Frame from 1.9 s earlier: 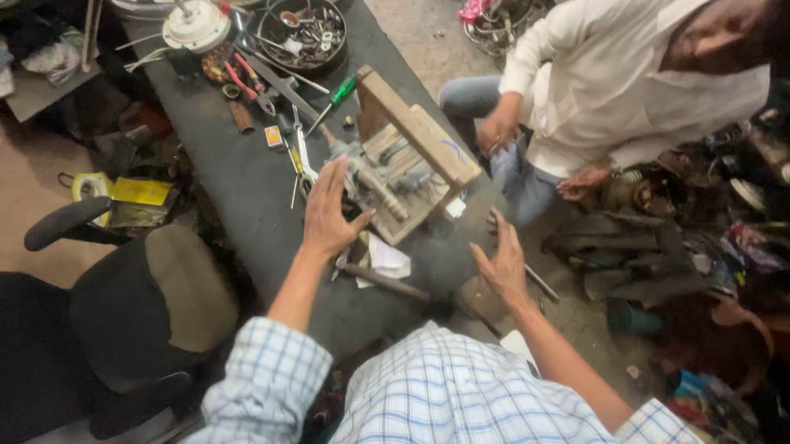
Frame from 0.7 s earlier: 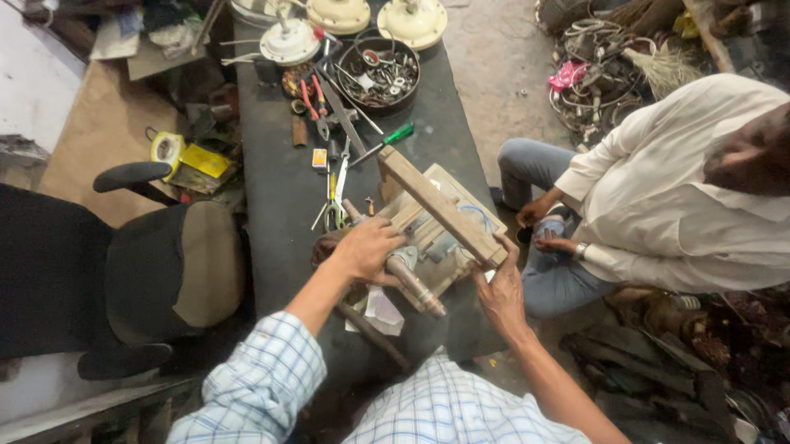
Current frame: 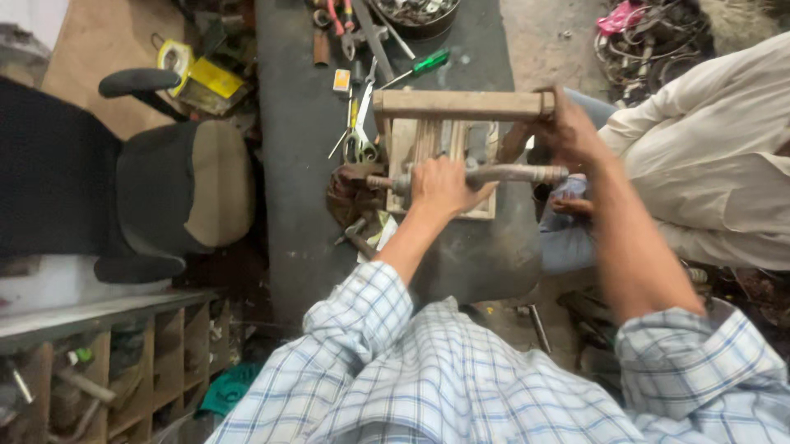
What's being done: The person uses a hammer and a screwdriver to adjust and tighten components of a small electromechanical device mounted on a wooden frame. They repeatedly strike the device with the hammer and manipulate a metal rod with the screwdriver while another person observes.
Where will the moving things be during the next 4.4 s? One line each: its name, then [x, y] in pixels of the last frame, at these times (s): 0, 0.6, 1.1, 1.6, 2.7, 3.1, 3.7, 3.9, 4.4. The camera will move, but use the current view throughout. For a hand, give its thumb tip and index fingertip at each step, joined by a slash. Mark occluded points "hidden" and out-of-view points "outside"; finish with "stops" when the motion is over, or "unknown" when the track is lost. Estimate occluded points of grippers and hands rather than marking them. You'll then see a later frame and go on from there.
metal pump mounted on wooden frame: [451, 150] [437, 182] stops
crumpled white paper wrapper: [386, 234] [386, 234] [405, 255] [343, 278] [307, 262] [314, 258] [345, 253] stops
wooden-handled hammer: [367, 248] [388, 258] [396, 274] [340, 280] [317, 263] stops
left hand: [499, 185]/[457, 174] [411, 292]/[424, 255] [405, 287]/[414, 272] [343, 296]/[348, 283] [329, 256]/[331, 251] [340, 271]/[337, 247] [353, 256]/[357, 239] [355, 254]/[352, 241] [359, 256]/[349, 244]
right hand: [530, 128]/[538, 90] [472, 253]/[474, 241] [405, 260]/[407, 236] [369, 269]/[367, 263] [351, 254]/[360, 253] [350, 254]/[355, 249] [368, 262]/[375, 249] [372, 250]/[375, 245] [360, 259]/[361, 246]

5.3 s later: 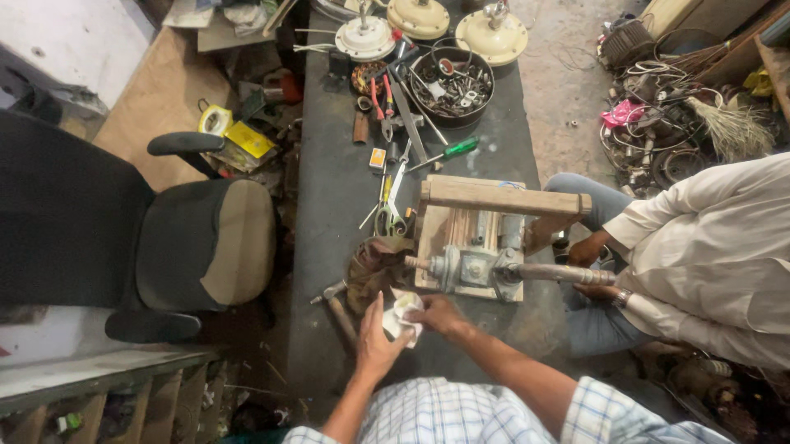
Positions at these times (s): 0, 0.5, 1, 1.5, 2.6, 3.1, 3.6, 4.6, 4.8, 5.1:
metal pump mounted on wooden frame: [479, 243] [479, 243] [479, 243] [479, 243] [491, 205] [465, 233] [459, 259] [471, 240] stops
crumpled white paper wrapper: [402, 316] [395, 299] [397, 270] [423, 252] [469, 147] stops
green-handled screwdriver: [444, 154] [444, 154] [444, 154] [444, 154] [447, 101] [417, 120] [418, 134] [436, 124] stops
left hand: [410, 331]/[381, 292] [391, 321]/[383, 287] [400, 287]/[382, 253] [415, 227]/[416, 195] [441, 168]/[437, 100] [379, 214]/[383, 160] [390, 277]/[388, 218] [383, 247]/[377, 232] [387, 248]/[381, 234] [385, 252]/[381, 239]
right hand: [404, 315]/[405, 307] [393, 306]/[386, 302] [412, 298]/[403, 268] [451, 243]/[429, 218] [458, 58]/[463, 33] [405, 84]/[407, 77] [407, 116]/[403, 109] [454, 167]/[442, 140] [461, 162]/[448, 136] [462, 170]/[449, 141]

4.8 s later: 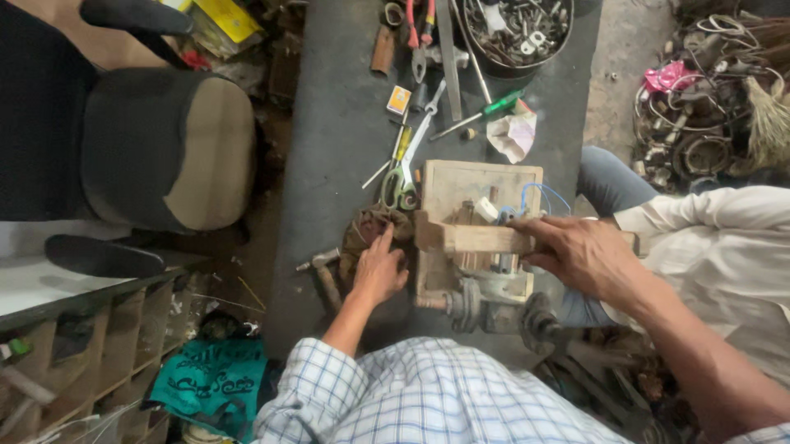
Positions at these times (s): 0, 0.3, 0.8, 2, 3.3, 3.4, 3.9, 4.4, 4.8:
metal pump mounted on wooden frame: [488, 253] [483, 254] [430, 187] stops
T-handle socket wrench: [473, 57] [473, 57] [473, 57] [462, 84] outside outside [600, 322] [463, 323] [441, 310]
left hand: [406, 275]/[401, 256] [402, 275]/[399, 259] [417, 297]/[415, 307] [424, 283]/[420, 286] [351, 330]/[345, 346] [347, 323]/[345, 341] [385, 327]/[401, 338] [419, 407]/[429, 393] [431, 396]/[437, 379]
right hand: [524, 263]/[514, 220] [521, 266]/[513, 225] [560, 376]/[572, 352] [480, 115]/[491, 94] outside outside outside/[575, 430] outside outside

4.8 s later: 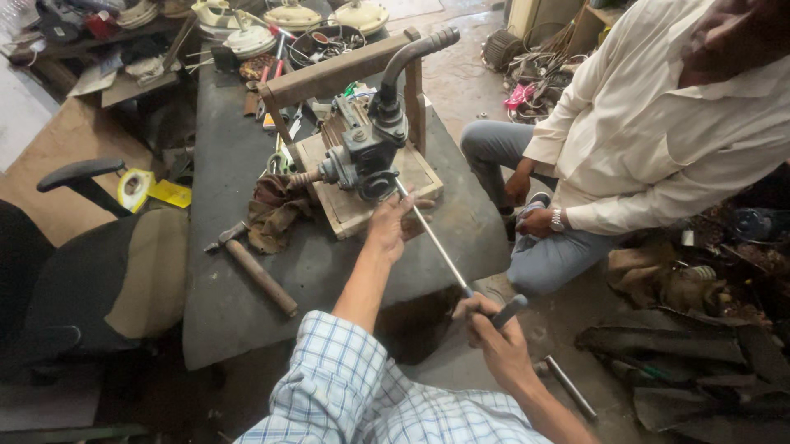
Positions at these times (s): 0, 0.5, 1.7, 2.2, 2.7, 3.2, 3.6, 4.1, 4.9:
T-handle socket wrench: [449, 263] [436, 257] [413, 267] [411, 266] [407, 276] [401, 271] [400, 279] [388, 295] [404, 288]
left hand: [413, 194]/[416, 184] [404, 192]/[406, 183] [384, 223]/[392, 212] [391, 231]/[398, 222] [492, 342]/[487, 290] [370, 290]/[374, 267] [404, 267]/[416, 263] [392, 282]/[403, 273] [400, 261]/[414, 258]
right hand: [473, 317]/[461, 319] [461, 307]/[462, 305] [441, 307]/[430, 301] [427, 320]/[416, 326] [424, 338]/[419, 337] [420, 332]/[418, 322] [466, 352]/[485, 315] [421, 346]/[399, 363] [445, 345]/[436, 329]

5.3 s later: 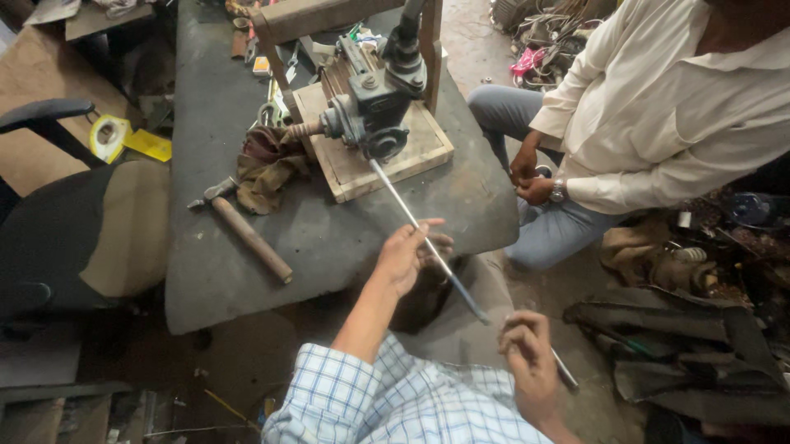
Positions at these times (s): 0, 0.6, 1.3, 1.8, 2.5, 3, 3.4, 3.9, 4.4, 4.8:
T-handle socket wrench: [438, 255] [435, 256] [417, 253] [403, 250] [408, 255] [418, 255] [419, 254] [423, 254] [421, 251] [427, 248]
left hand: [423, 224]/[439, 223] [407, 218]/[428, 210] [392, 200]/[414, 194] [386, 208]/[400, 201] [389, 202]/[412, 209] [397, 202]/[418, 210] [394, 200]/[418, 207] [397, 206]/[416, 209] [397, 205]/[412, 204] [395, 201]/[413, 200]
right hand: [502, 347]/[494, 343] [481, 317]/[489, 296] [449, 311]/[455, 304] [421, 312]/[424, 317] [470, 365]/[468, 327] [441, 333]/[420, 319] [464, 331]/[468, 293] [463, 352]/[463, 324] [463, 336]/[442, 311] [461, 317]/[468, 283]

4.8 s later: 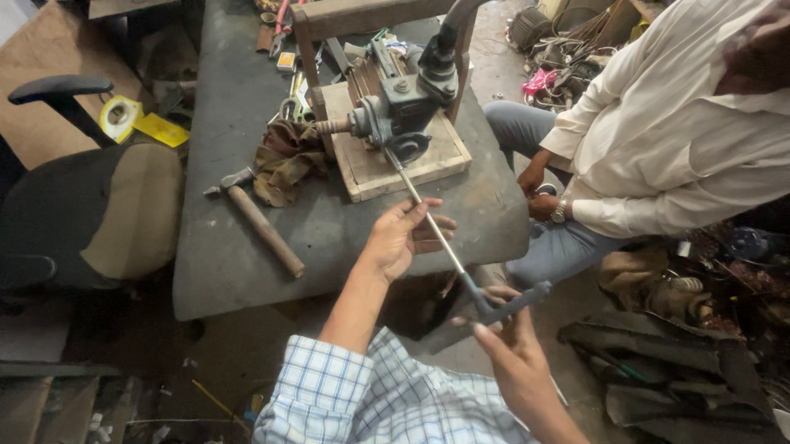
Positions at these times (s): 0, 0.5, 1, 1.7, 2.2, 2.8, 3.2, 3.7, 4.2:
T-handle socket wrench: [449, 253] [446, 255] [436, 268] [322, 329] [313, 337] [319, 338] [321, 336] [322, 331] [328, 332]
left hand: [420, 202]/[437, 204] [421, 203]/[432, 203] [419, 230]/[429, 227] [286, 315]/[298, 302] [279, 324]/[289, 314] [286, 323]/[298, 314] [289, 322]/[300, 312] [289, 320]/[303, 311] [294, 318]/[305, 308]
right hand: [481, 326]/[489, 292] [508, 331]/[521, 295] [480, 346]/[453, 311] [381, 149]/[381, 164] [381, 155]/[384, 161] [396, 145]/[388, 156] [388, 151]/[389, 157] [394, 148]/[388, 153] [387, 156]/[392, 161]

